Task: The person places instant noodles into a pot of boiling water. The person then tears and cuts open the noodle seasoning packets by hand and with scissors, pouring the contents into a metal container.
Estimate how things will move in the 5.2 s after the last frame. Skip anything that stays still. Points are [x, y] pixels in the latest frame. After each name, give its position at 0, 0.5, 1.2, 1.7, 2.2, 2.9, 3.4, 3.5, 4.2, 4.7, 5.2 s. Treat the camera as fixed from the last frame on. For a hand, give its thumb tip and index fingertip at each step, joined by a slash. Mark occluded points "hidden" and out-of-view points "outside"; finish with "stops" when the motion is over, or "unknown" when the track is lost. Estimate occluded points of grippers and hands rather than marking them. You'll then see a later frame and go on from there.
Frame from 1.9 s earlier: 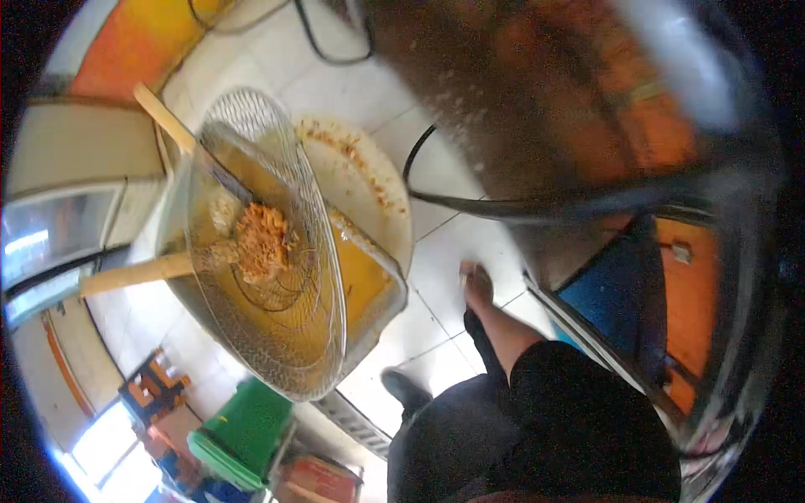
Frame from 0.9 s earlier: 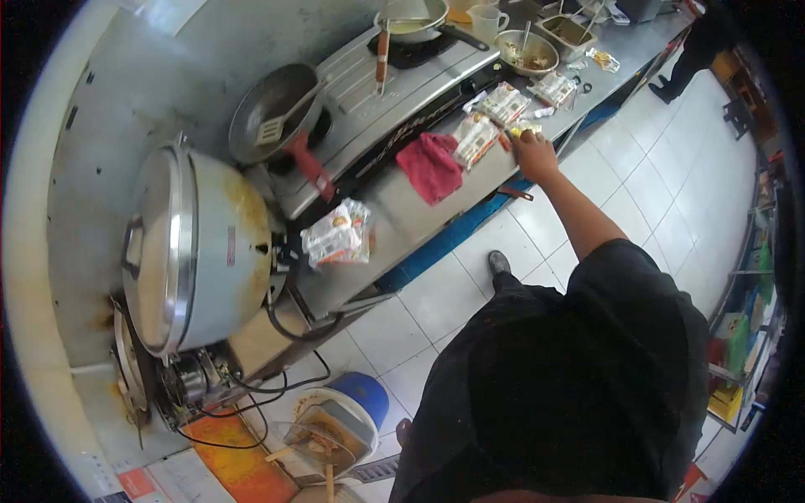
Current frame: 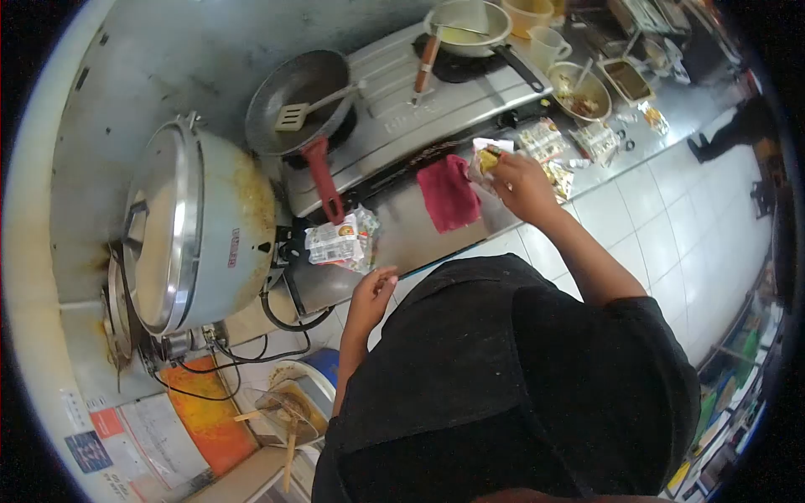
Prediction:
instant noodle packet: [488, 161] [288, 320] [313, 296] [335, 283] [333, 261] [334, 300] [206, 379] [200, 395] [151, 380] [145, 376] [136, 340]
silver seasoning sachet: hidden hidden hidden hidden [399, 216] [497, 168] stops
left hand: [394, 279]/[395, 270] [257, 286]/[272, 287] [275, 256]/[298, 264] [279, 254]/[302, 255] [287, 234]/[315, 232] [281, 262]/[304, 269] [210, 392]/[189, 365] [198, 395]/[181, 371] [167, 382]/[159, 374] [155, 384]/[148, 378] [144, 359]/[144, 354]
right hand: [497, 183]/[495, 173] [276, 305]/[277, 295] [310, 300]/[309, 290] [351, 290]/[349, 281] [411, 223]/[411, 223] [333, 273]/[333, 264] [211, 363]/[225, 361] [194, 375]/[210, 376] [132, 387]/[128, 387] [133, 376]/[130, 374] [104, 346]/[107, 335]

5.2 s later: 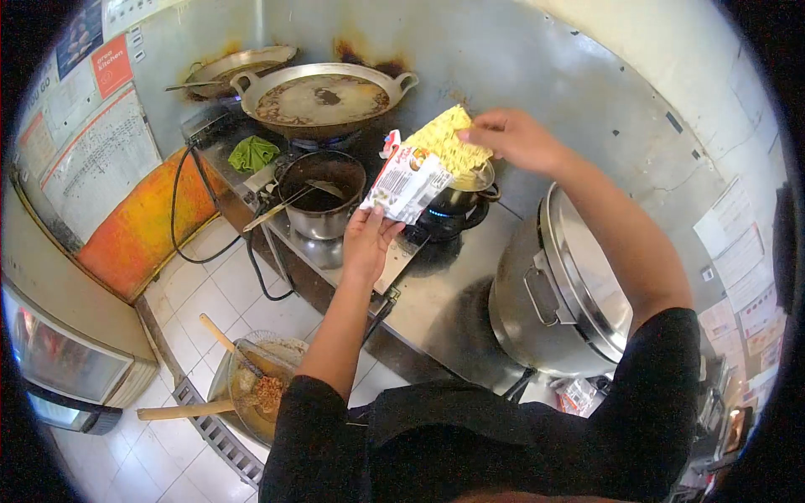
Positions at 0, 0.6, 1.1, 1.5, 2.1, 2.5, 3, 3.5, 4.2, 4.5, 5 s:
instant noodle packet: [405, 185] [382, 201] [442, 137] [447, 136] [553, 264] [605, 434] [600, 425] [613, 429] stops
instant noodle packet: [635, 433] [635, 433] [635, 433] [635, 433] [635, 433] [635, 433] [636, 430] [644, 433] [640, 431] [624, 385] [475, 143]
dry noodle block: [450, 141] [459, 172] [459, 172] [459, 172] hidden hidden hidden hidden hidden hidden hidden
left hand: [376, 208]/[382, 205] [349, 220]/[354, 220] [440, 124]/[437, 124] [466, 113]/[461, 113] [597, 283]/[591, 265] [614, 419]/[609, 414] [611, 443]/[614, 433] [627, 445]/[630, 439] [639, 441]/[650, 419] [636, 409]/[639, 360] [445, 158]/[456, 153]
right hand: [463, 136]/[471, 144] [466, 150]/[478, 143] [631, 106]/[632, 90] [714, 326]/[726, 303] [658, 426]/[666, 388] [624, 436]/[623, 429] [639, 431]/[650, 434] [648, 433]/[655, 432] [676, 432]/[678, 424] [668, 390]/[672, 374] [514, 135]/[513, 133]

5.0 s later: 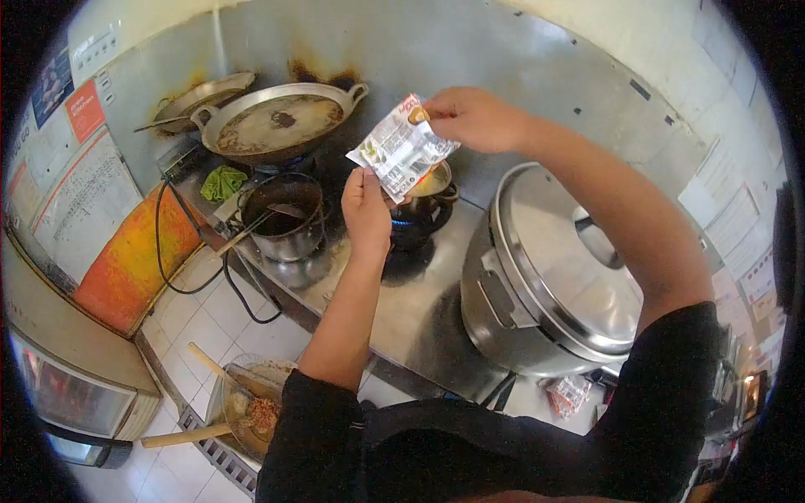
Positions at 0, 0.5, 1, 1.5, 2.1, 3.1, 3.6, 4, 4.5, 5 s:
instant noodle packet: [402, 148] [373, 147] [364, 153] [346, 169] [349, 262] [409, 350] [577, 428] [635, 425] [647, 421] [639, 412]
dry noodle block: hidden [395, 119] [380, 116] [362, 107] [405, 163] [413, 176] stops
silver seasoning sachet: hidden hidden hidden hidden hidden [675, 306] [610, 441] [628, 429] stops
left hand: [369, 170]/[383, 162] [347, 168]/[359, 164] [335, 157]/[359, 152] [331, 177]/[344, 167] [330, 266]/[349, 259] [374, 314]/[411, 316] [587, 397]/[598, 411] [650, 409]/[649, 413] [656, 404]/[647, 413] [647, 396]/[641, 407]
right hand: [433, 134]/[436, 131] [383, 116]/[404, 118] [371, 110]/[392, 114] [357, 89]/[371, 96] [400, 148]/[415, 144] [691, 309]/[693, 299] [624, 442]/[625, 441] [645, 437]/[650, 436] [652, 444]/[649, 440] [648, 434]/[650, 430]

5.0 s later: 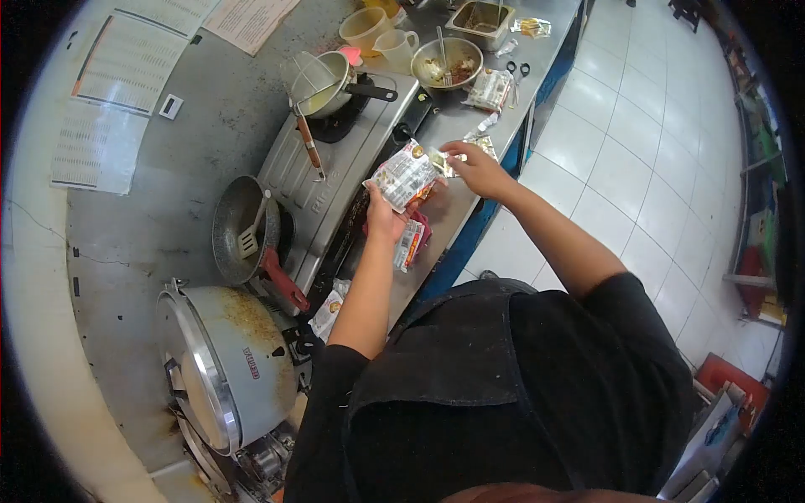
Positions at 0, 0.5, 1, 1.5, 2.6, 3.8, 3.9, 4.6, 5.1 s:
instant noodle packet: [405, 176] [387, 196] [385, 230] [372, 237] hidden hidden hidden hidden hidden
instant noodle packet: [489, 89] [491, 87] [487, 94] [475, 132] [298, 461] [220, 469] [218, 468] [229, 460] [254, 472]
dry noodle block: hidden hidden hidden hidden hidden hidden hidden [199, 468] [199, 412]
left hand: [367, 181]/[396, 174] [355, 212]/[382, 197] [354, 243]/[375, 231] [382, 254]/[343, 244] outside/[260, 477] [236, 495]/[236, 489] [236, 494]/[235, 489] [240, 487]/[237, 481] [252, 497]/[249, 487]
right hand: [448, 166]/[445, 151] [472, 116]/[478, 96] [494, 100]/[489, 83] [476, 150]/[469, 142] [258, 496]/[252, 498] [209, 493]/[208, 488] [206, 490]/[205, 485] [197, 493]/[196, 480] [191, 432]/[184, 422]

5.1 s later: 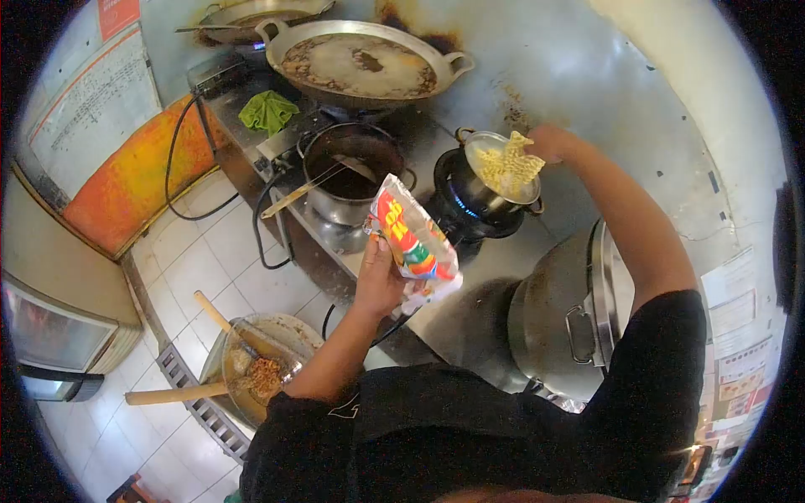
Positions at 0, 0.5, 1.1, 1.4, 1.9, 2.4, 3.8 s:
instant noodle packet: [413, 241] [419, 301] [578, 379] [614, 436] [596, 454] [579, 458] hidden
bunch of empty noodle wrappers: [571, 412] [571, 412] [571, 412] [571, 412] [571, 412] [571, 412] [574, 450]
left hand: [391, 243]/[403, 230] [395, 286]/[405, 283] [560, 386]/[558, 380] [592, 434]/[595, 424] [600, 448]/[598, 443] [580, 453]/[575, 452] [578, 439]/[576, 444]
right hand: [522, 147]/[532, 141] [520, 279]/[511, 263] [598, 403]/[597, 386] [630, 451]/[631, 444] [612, 460]/[605, 459] [585, 465]/[592, 451] [562, 468]/[569, 458]

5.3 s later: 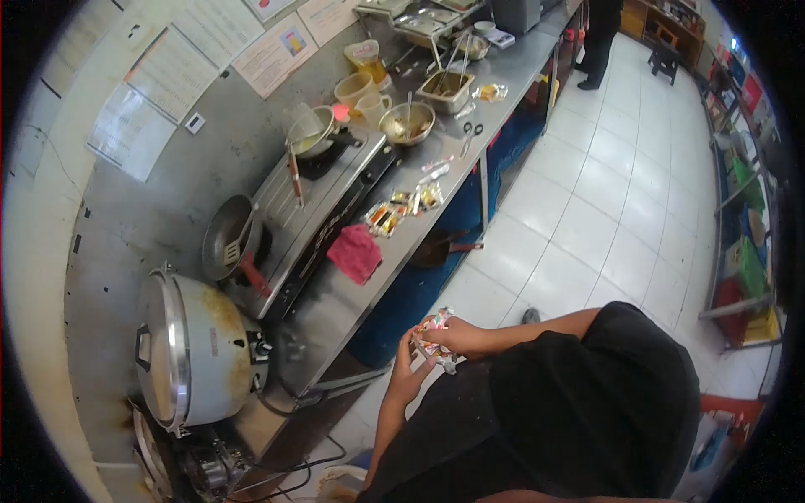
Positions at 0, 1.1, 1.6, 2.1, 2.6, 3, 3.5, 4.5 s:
silver seasoning sachet: [426, 197] [426, 197] [426, 197] [426, 197] [426, 197] [425, 198] [424, 203] [403, 197]
bunch of empty noodle wrappers: [435, 340] [485, 98] [494, 72] [482, 74] [485, 82] stops
left hand: [435, 356]/[413, 325] [479, 112]/[465, 104] [493, 87]/[484, 84] [477, 112]/[473, 116] [441, 151]/[435, 155] [426, 197]/[405, 205] [421, 203]/[412, 207] [400, 195]/[405, 199]
right hand: [421, 335]/[419, 337] [489, 97]/[479, 84] [500, 70]/[484, 58] [505, 66]/[488, 57] [492, 48]/[483, 42] [488, 48]/[487, 43] [474, 65]/[470, 61] [459, 94]/[454, 94]

